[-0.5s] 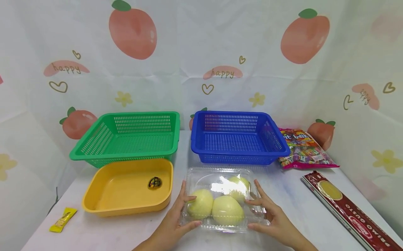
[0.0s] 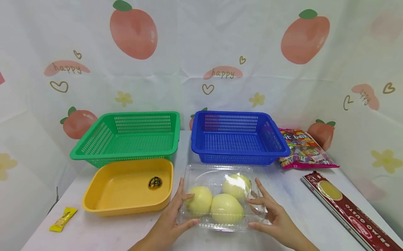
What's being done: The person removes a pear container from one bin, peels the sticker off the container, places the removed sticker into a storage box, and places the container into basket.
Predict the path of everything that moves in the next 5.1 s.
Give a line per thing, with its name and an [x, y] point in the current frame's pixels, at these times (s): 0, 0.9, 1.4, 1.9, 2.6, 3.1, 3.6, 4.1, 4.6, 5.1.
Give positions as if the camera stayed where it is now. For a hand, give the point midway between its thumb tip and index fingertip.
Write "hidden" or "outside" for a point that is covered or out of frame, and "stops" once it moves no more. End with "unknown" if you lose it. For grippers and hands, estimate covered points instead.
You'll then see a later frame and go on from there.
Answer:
clear plastic container of pears: [220, 197] [211, 186] [197, 169] [183, 148] [158, 128] [147, 120] [143, 119] [141, 124] [141, 129] [141, 131]
left hand: [192, 202] [185, 197] [168, 179] [153, 158] [130, 130] [122, 118] [116, 112] [115, 113] [117, 118] [117, 119]
right hand: [247, 214] [241, 200] [226, 181] [209, 160] [184, 132] [171, 119] [163, 114] [159, 117] stops

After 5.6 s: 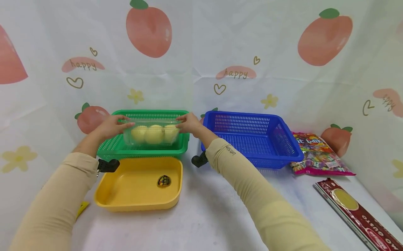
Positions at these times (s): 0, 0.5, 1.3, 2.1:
left hand: [129, 121] [129, 125] [128, 133] [129, 134]
right hand: [173, 123] [173, 126] [170, 130] [168, 137]

